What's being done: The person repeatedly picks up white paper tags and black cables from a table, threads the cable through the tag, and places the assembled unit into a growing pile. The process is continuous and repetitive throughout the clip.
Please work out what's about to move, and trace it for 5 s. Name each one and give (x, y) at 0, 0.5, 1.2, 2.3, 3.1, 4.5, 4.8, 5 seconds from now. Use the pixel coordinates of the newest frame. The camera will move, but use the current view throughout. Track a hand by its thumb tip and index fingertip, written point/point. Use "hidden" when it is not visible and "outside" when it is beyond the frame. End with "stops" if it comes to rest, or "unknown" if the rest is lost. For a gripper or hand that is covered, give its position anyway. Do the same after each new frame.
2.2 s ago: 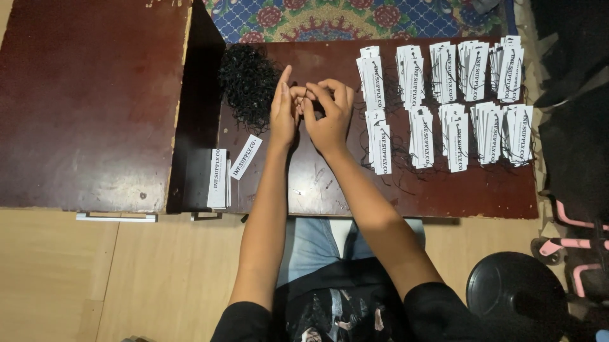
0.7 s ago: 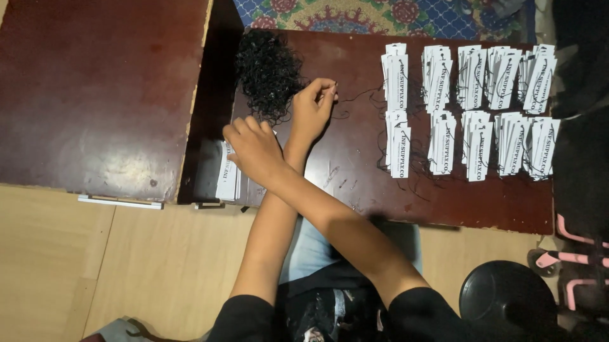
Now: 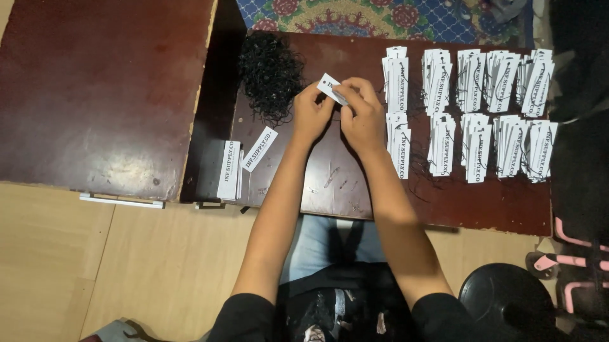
white printed paper tag: (334, 90) (341, 100) (346, 101) (329, 95) (346, 106) hidden hidden hidden
thin black cable: (322, 97) (326, 94) (334, 90) (327, 95) (346, 99) hidden hidden hidden
left hand: (332, 94)/(333, 92) (329, 97)/(338, 87) (337, 92)/(342, 86) (313, 81)/(313, 79) (306, 76)/(319, 81) (314, 115)/(311, 112) (310, 102)/(310, 111) (307, 106)/(312, 109)
right hand: (352, 104)/(336, 91) (333, 101)/(343, 94) (342, 99)/(343, 85) (346, 107)/(347, 109) (340, 117)/(353, 115) (303, 117)/(308, 112) (341, 107)/(339, 111) (341, 105)/(338, 112)

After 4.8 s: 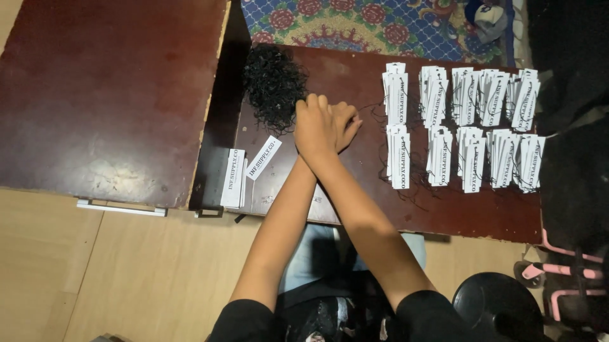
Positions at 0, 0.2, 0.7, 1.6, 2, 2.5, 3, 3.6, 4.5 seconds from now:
white printed paper tag: (233, 177) (233, 177) (233, 177) (233, 177) (233, 177) (233, 177) (228, 179) (278, 127) (353, 111)
thin black cable: hidden (299, 107) (315, 97) (330, 108) (331, 112) (360, 109) (356, 111) (357, 111) (339, 105)
left hand: (314, 113)/(313, 122) (310, 117)/(314, 120) (341, 120)/(342, 105) (299, 87)/(308, 83) (284, 84)/(292, 82) (342, 105)/(345, 105) (338, 105)/(343, 108) (337, 101)/(340, 102) (341, 103)/(347, 98)
right hand: (343, 120)/(341, 123) (343, 117)/(340, 124) (338, 98)/(333, 97) (347, 112)/(341, 113) (356, 113)/(348, 116) (256, 158)/(256, 151) (235, 167)/(236, 153) (287, 127)/(285, 102) (349, 112)/(350, 101)

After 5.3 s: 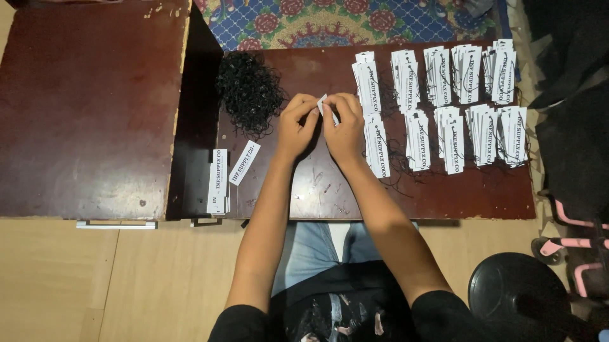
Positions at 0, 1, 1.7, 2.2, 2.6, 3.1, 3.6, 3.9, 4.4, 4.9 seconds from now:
white printed paper tag: (327, 110) (308, 106) (314, 106) (404, 33) (493, 27) (460, 64) (429, 56) (407, 81) stops
thin black cable: (318, 105) (306, 102) (313, 104) (406, 34) (494, 25) (462, 60) (430, 54) hidden hidden hidden
left hand: (319, 106)/(327, 102) (291, 91)/(293, 89) (299, 92)/(300, 84) (313, 96)/(317, 95) (315, 99)/(319, 100) (315, 99)/(319, 103) (315, 98)/(318, 101) (315, 98)/(319, 98) (313, 103)/(297, 106) (323, 104)/(326, 108)
right hand: (325, 104)/(324, 105) (312, 119)/(318, 110) (309, 117)/(316, 107) (393, 59)/(402, 50) (478, 48)/(496, 37) (451, 78)/(467, 71) (418, 75)/(433, 65) (402, 98)/(414, 89) (276, 122)/(275, 115) (248, 137)/(244, 131)

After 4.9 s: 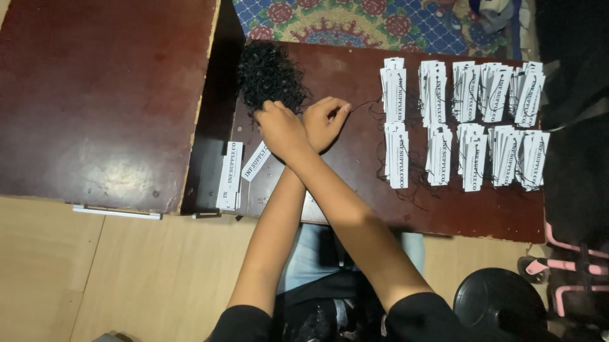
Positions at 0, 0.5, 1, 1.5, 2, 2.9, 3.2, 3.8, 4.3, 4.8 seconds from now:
white printed paper tag: (232, 168) (232, 168) (232, 168) (232, 168) (232, 168) (227, 168) (227, 172) (340, 102) (343, 107) (344, 110)
thin black cable: hidden (258, 112) (311, 95) (333, 104) (329, 102) (358, 106) (360, 105) (326, 101) (329, 102) (336, 102)
left hand: (346, 105)/(348, 109) (345, 105)/(347, 109) (329, 101)/(331, 87) (295, 91)/(311, 81) (268, 83)/(284, 83) (339, 103)/(340, 113) (348, 110)/(346, 108) (330, 99)/(335, 102) (333, 102)/(340, 93) (335, 102)/(343, 108)
right hand: (262, 130)/(259, 123) (264, 128)/(255, 124) (317, 96)/(314, 97) (355, 100)/(353, 105) (360, 102)/(358, 106) (225, 173)/(227, 138) (231, 166)/(227, 135) (346, 106)/(348, 104) (347, 110)/(345, 92) (342, 111)/(345, 97)

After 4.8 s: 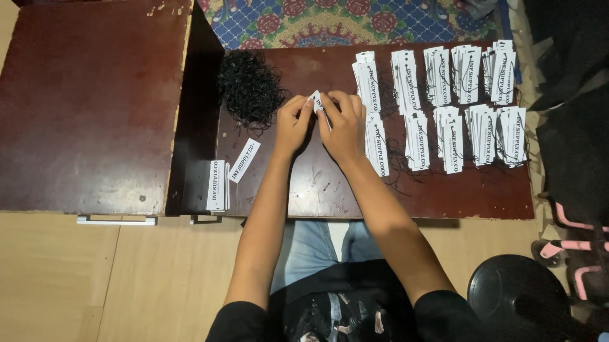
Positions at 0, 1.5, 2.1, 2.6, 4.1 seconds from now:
white printed paper tag: (321, 107) (309, 106) (386, 135) (377, 147) (369, 150)
thin black cable: (312, 101) (309, 103) (386, 134) (378, 145) (370, 148)
left hand: (311, 101)/(321, 106) (299, 95)/(296, 83) (302, 92)/(308, 92) (313, 99)/(317, 103) (310, 102)/(319, 90)
right hand: (319, 108)/(319, 95) (309, 121)/(316, 118) (380, 154)/(386, 149) (372, 158)/(380, 156) (309, 95)/(307, 96)

